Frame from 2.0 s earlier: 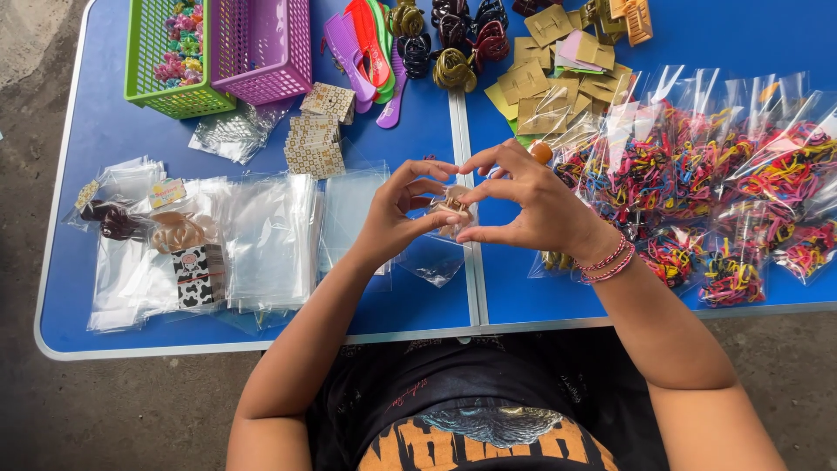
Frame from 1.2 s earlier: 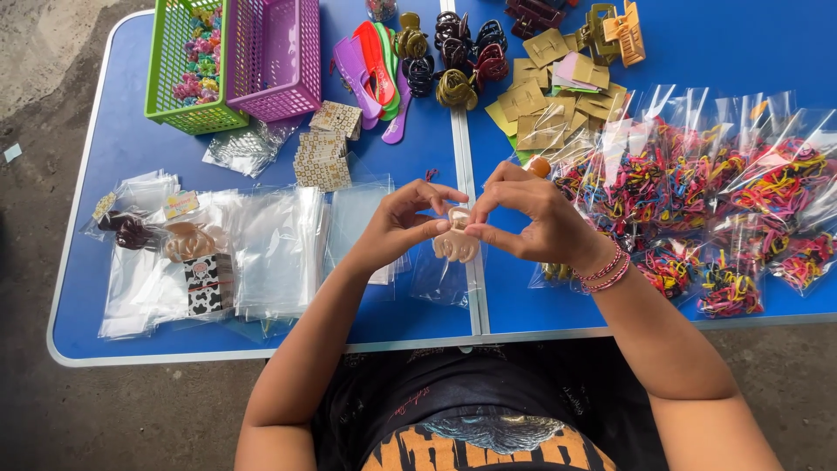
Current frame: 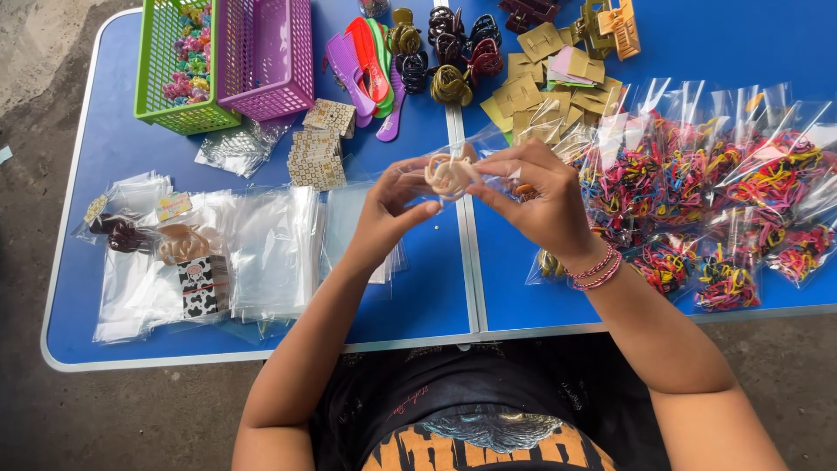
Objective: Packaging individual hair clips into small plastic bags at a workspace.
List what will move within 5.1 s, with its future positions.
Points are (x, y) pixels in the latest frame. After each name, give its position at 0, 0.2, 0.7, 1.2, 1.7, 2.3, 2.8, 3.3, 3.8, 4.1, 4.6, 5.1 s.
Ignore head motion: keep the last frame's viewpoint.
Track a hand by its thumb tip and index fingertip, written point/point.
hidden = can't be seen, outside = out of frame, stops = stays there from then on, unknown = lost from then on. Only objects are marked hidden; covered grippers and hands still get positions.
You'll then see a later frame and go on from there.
beige hair claw clip: (449, 174) (435, 171) (420, 177) (420, 178) (450, 198) (457, 214) (462, 214) (436, 199) (433, 201) (424, 198) (457, 235) (451, 237)
small clear plastic bag: (447, 173) (439, 169) (425, 173) (441, 168) (461, 180) (458, 200) (460, 196) (416, 175) (413, 178) (406, 182) (451, 202) (448, 216)
left hand: (442, 205)/(431, 160) (426, 191)/(415, 159) (427, 193)/(413, 154) (434, 198)/(417, 167) (450, 224)/(448, 181) (444, 204)/(443, 194) (453, 228)/(445, 166) (426, 190)/(427, 172) (417, 180)/(419, 175) (410, 177)/(409, 170) (452, 209)/(456, 194) (438, 190)/(451, 185)
right hand: (465, 188)/(475, 168) (462, 210)/(462, 179) (453, 244)/(443, 204) (483, 187)/(491, 175) (477, 186)/(485, 173) (474, 201)/(480, 194) (481, 187)/(484, 180) (471, 212)/(469, 181) (470, 223)/(465, 210) (466, 231)/(457, 197) (481, 184)/(480, 178) (485, 185)/(486, 156)

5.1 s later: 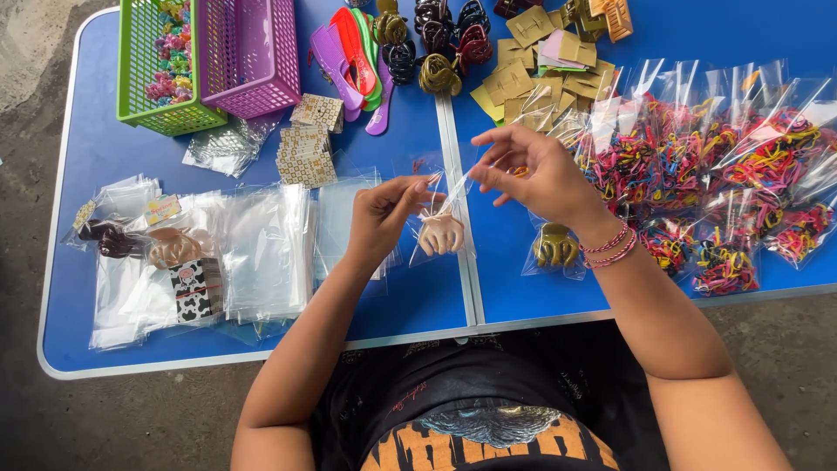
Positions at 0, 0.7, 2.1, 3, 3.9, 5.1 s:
beige hair claw clip: (441, 230) (454, 234) (481, 220) (508, 214) stops
small clear plastic bag: (437, 209) (451, 209) (477, 195) (511, 201) stops
small clear plastic bag: hidden hidden hidden hidden (268, 242) (445, 205)
left hand: (427, 183)/(440, 178) (463, 223)/(464, 195) (434, 193)/(456, 189) (316, 161)/(319, 152) (230, 214)/(224, 202) (424, 226)/(426, 199)
right hand: (473, 176)/(474, 146) (473, 179)/(474, 165) (489, 162)/(483, 161) (543, 116)/(548, 117) (496, 151)/(497, 148) (493, 169)/(495, 159)

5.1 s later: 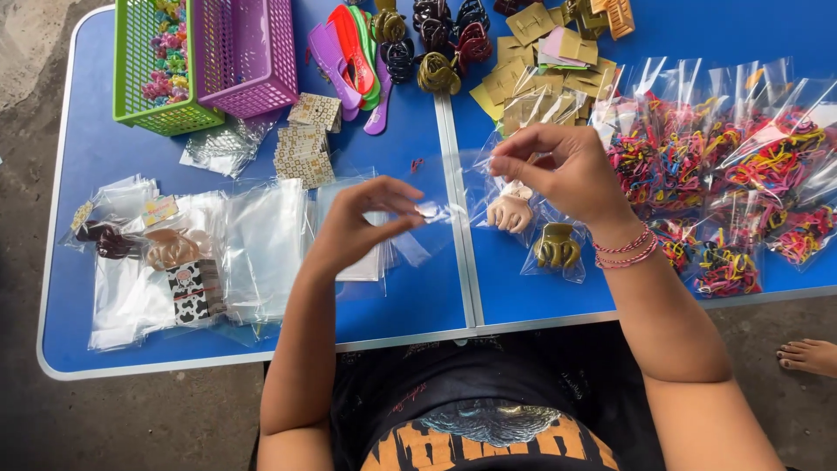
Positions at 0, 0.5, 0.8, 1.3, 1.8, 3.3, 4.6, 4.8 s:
small clear plastic bag: (442, 203) (415, 175) (412, 177) (412, 167) (421, 162) (422, 180) (448, 243) (452, 244)
olive green hair claw clip: (438, 73) (438, 73) (438, 73) (438, 73) (438, 73) (438, 73) (425, 83) (457, 136)
left hand: (421, 224)/(423, 196) (386, 174)/(380, 159) (384, 176)/(374, 156) (371, 174)/(363, 144) (414, 214)/(403, 143) (408, 173)/(400, 146) (451, 223)/(436, 175) (446, 208)/(437, 169)
right hand: (492, 166)/(493, 155) (485, 172)/(485, 169) (491, 172)/(488, 169) (493, 173)/(488, 166) (481, 177)/(481, 168) (476, 208)/(473, 203) (439, 102)/(441, 78) (463, 155)/(468, 122)

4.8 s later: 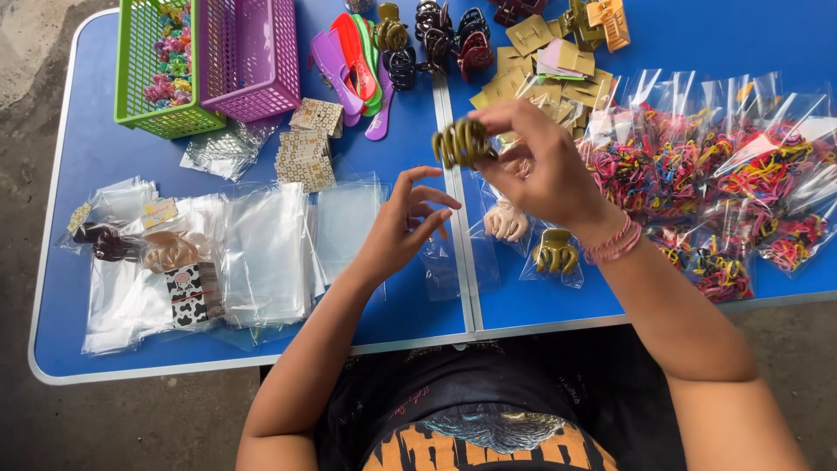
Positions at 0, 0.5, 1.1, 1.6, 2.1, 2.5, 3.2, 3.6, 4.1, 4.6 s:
small clear plastic bag: (455, 249) (465, 257) (466, 262) (467, 263) (453, 264) (444, 266) (451, 269) (449, 260) (431, 256) (450, 266)
olive green hair claw clip: (462, 143) (480, 172) (483, 177) (475, 188) (476, 197) (475, 201) (478, 204) (468, 204) (460, 205) (462, 207)
left hand: (449, 213)/(441, 175) (452, 216)/(445, 211) (455, 226)/(455, 213) (456, 224)/(459, 211) (452, 220)/(448, 210) (456, 229)/(437, 177) (467, 242)/(452, 175) (463, 230)/(446, 172) (457, 223)/(432, 164) (463, 233)/(462, 187)
right hand: (468, 161)/(473, 129) (497, 183)/(495, 143) (501, 182)/(511, 145) (480, 194)/(489, 170) (476, 203)/(474, 191) (474, 209)/(468, 192) (457, 213)/(465, 192) (462, 213)/(470, 193) (463, 208)/(464, 199) (462, 199)/(467, 197)

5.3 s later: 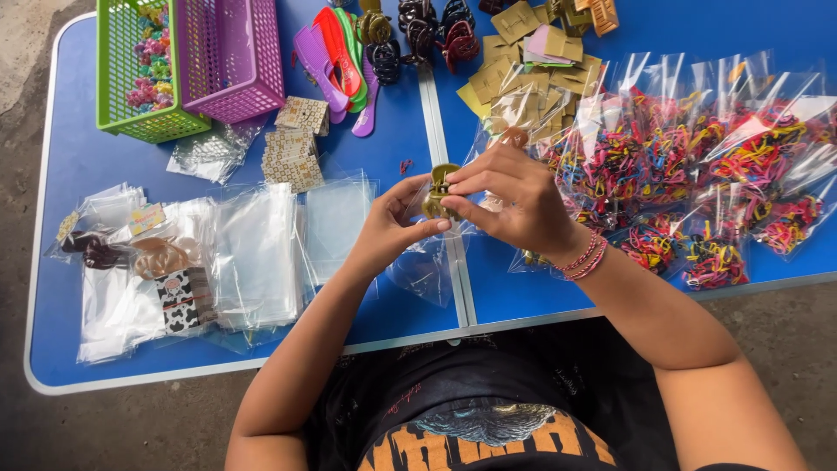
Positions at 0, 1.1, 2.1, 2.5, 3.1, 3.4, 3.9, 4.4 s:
small clear plastic bag: (426, 251) (440, 254) (429, 251) (432, 258) (424, 249) (417, 235) (418, 237) (408, 239)
olive green hair claw clip: (443, 192) (436, 201) (442, 191) (444, 199) (437, 196) (431, 198) (427, 202) (415, 221)
left hand: (450, 225)/(439, 171) (457, 247)/(455, 200) (456, 232)/(448, 179) (460, 238)/(456, 187) (441, 231)/(439, 179) (409, 212)/(420, 165) (415, 215)/(420, 169) (415, 222)/(417, 187)
right hand: (445, 200)/(449, 195) (446, 217)/(446, 211) (448, 199)/(455, 186) (443, 206)/(452, 197) (450, 217)/(456, 207) (453, 216)/(454, 219) (448, 218)/(445, 227) (432, 247)/(426, 257)

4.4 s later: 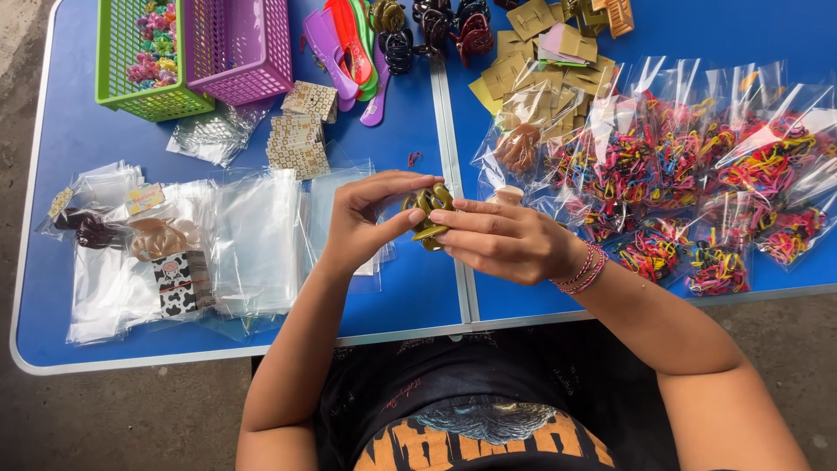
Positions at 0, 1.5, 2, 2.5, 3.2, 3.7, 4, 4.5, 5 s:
small clear plastic bag: (421, 233) (422, 261) (433, 259) (441, 267) (448, 260) (437, 252) (440, 249) (439, 249) (453, 255)
olive green hair claw clip: (430, 215) (417, 245) (418, 244) (429, 232) (437, 208) (433, 224) (433, 220) (424, 217) (449, 204)
left hand: (429, 216)/(432, 181) (433, 210)/(433, 205) (435, 203)/(432, 199) (434, 202)/(435, 199) (437, 200)/(437, 197) (428, 192)/(428, 191) (431, 193)/(429, 191) (422, 185)/(423, 188) (431, 216)/(435, 185)
right hand: (446, 242)/(440, 252) (434, 280)/(430, 282) (434, 270)/(429, 274) (451, 258)/(449, 258) (454, 228)/(461, 228) (451, 245)/(453, 251) (448, 240)/(449, 243) (434, 249)/(433, 225) (457, 214)/(464, 197)

